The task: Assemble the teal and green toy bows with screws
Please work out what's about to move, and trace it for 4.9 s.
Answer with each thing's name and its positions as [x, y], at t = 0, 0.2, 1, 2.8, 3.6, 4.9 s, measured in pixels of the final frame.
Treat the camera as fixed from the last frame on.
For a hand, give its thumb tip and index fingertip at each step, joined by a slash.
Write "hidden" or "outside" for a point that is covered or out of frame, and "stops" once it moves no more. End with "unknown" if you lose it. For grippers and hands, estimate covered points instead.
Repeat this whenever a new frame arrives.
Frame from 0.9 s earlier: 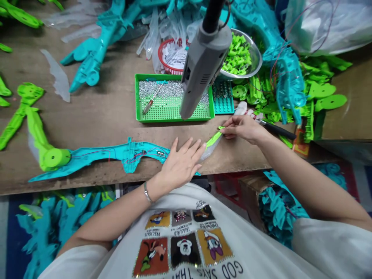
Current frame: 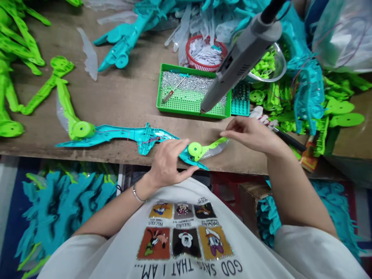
teal bow body with wiring: [146, 138] [146, 139] [136, 131] stops
grey electric screwdriver: [241, 60] [241, 60] [260, 64] [234, 126] [237, 60] [281, 74]
left hand: [197, 167]/[191, 139] [194, 172]/[196, 156] [185, 153]/[191, 142] [188, 153]/[190, 142] [189, 155]/[193, 141] [189, 156]/[195, 143]
right hand: [220, 132]/[228, 129] [208, 115]/[228, 84] [215, 62]/[213, 62] [187, 141]/[188, 131] [198, 66]/[205, 70] [222, 86]/[227, 77]

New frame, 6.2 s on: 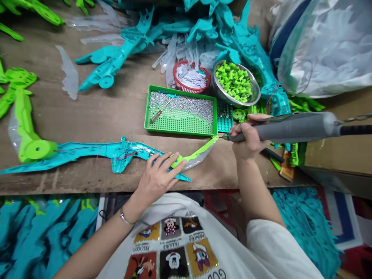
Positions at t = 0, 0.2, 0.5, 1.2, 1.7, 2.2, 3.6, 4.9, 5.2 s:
green bow limb with clear blade: [196, 155] [196, 155] [196, 155] [205, 147] [205, 148] [206, 147] [206, 147] [191, 162] [191, 162]
grey electric screwdriver: [285, 129] [276, 127] [270, 121] [303, 160] [304, 164] [307, 162] [278, 129] [246, 115] [237, 103]
left hand: [178, 175]/[185, 163] [178, 174]/[185, 162] [180, 176]/[185, 163] [209, 158]/[201, 156] [203, 155]/[203, 155] [204, 156]/[205, 154] [197, 161]/[204, 150] [158, 179]/[155, 138] [127, 174]/[124, 140]
right hand: [244, 124]/[252, 119] [239, 122]/[244, 119] [232, 121]/[237, 121] [249, 152]/[252, 142] [249, 152]/[254, 144] [248, 151]/[251, 143] [242, 123]/[246, 124] [209, 129]/[216, 111] [201, 125]/[218, 108]

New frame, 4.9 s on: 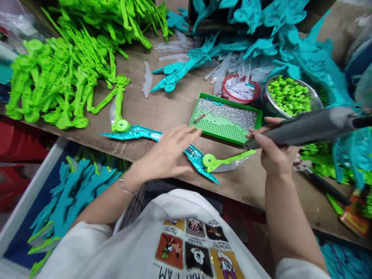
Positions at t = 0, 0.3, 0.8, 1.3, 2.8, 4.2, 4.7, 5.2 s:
teal bow body with wiring: [160, 138] [169, 144] [179, 156] [179, 153] [182, 152] [188, 165] stops
green bow limb with clear blade: [227, 162] [227, 162] [257, 159] [254, 163] [257, 160] [258, 171] stops
grey electric screwdriver: [302, 129] [294, 116] [285, 115] stops
teal bow cover shell: [198, 57] [198, 57] [198, 57] [198, 57] [198, 57] [200, 55] [174, 78] [166, 102]
left hand: [194, 169]/[202, 134] [168, 159]/[173, 131] [204, 154]/[201, 151] [211, 155]/[216, 156] [215, 156]/[215, 156] [192, 71]/[191, 64] [167, 97]/[169, 101] [190, 119]/[186, 119]
right hand: [254, 136]/[266, 121] [245, 132]/[267, 119] [225, 159]/[224, 158] [214, 158]/[211, 158] [218, 166]/[215, 169] [261, 167]/[262, 165] [300, 98]/[306, 95] [293, 103]/[307, 100]

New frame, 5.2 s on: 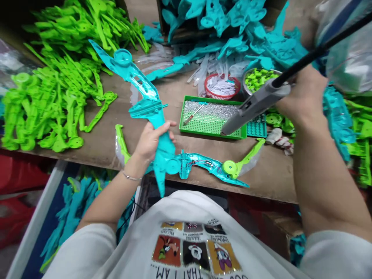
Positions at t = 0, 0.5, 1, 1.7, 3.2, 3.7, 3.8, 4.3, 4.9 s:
teal bow cover shell: [150, 111] [170, 117] [167, 115] [168, 114] [175, 148] [169, 157] [166, 159] [166, 167] [159, 173]
small green peg: hidden [191, 172] [185, 172] [187, 173] [138, 207] [114, 221] [109, 225] [102, 234] [93, 249]
small green peg: hidden hidden hidden hidden hidden hidden hidden [296, 88] [186, 131]
left hand: [175, 123]/[171, 124] [190, 128]/[184, 123] [187, 130]/[181, 123] [187, 131]/[181, 124] [186, 160]/[191, 141] [176, 165]/[185, 159] [175, 168]/[183, 163] [174, 171]/[180, 153] [170, 177]/[173, 152]
right hand: [268, 92]/[281, 87] [198, 171]/[192, 166] [196, 172]/[191, 170] [195, 173]/[192, 171] unknown

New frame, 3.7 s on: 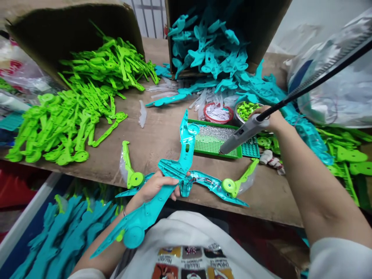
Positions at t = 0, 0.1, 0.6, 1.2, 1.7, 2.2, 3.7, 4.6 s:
teal bow cover shell: [174, 172] [172, 174] [171, 182] [165, 187] [167, 186] [172, 186] [175, 139] [173, 139]
small green peg: [120, 236] [116, 239] [107, 252] [100, 269] [105, 268] [113, 269] [130, 122] [135, 130]
small green peg: hidden hidden [278, 118] [193, 149] [191, 140] [190, 139] [213, 132] [208, 129]
left hand: [181, 180]/[188, 175] [180, 183]/[186, 179] [179, 187]/[183, 169] [175, 192]/[176, 168] [176, 189]/[180, 170] [177, 191]/[177, 170] unknown

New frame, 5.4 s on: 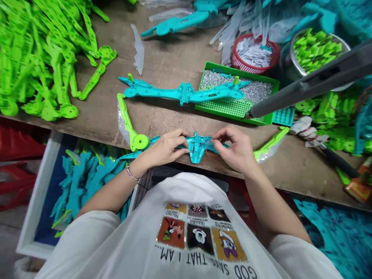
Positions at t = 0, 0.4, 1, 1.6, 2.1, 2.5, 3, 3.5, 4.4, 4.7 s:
left hand: [189, 151]/[188, 149] [188, 145]/[189, 147] [209, 137]/[212, 131] [201, 134]/[204, 125] [205, 136]/[196, 128] [202, 137]/[197, 134] [204, 149]/[200, 149] [209, 139]/[204, 136] [206, 145]/[207, 138] [205, 145]/[210, 125]
right hand: [216, 139]/[215, 139] [218, 137]/[216, 138] [224, 137]/[225, 132] [222, 145]/[220, 146] [225, 145]/[224, 145] [229, 146]/[221, 146] [227, 146]/[216, 144] [226, 151]/[223, 151] [230, 158]/[226, 157] [216, 147]/[213, 136]

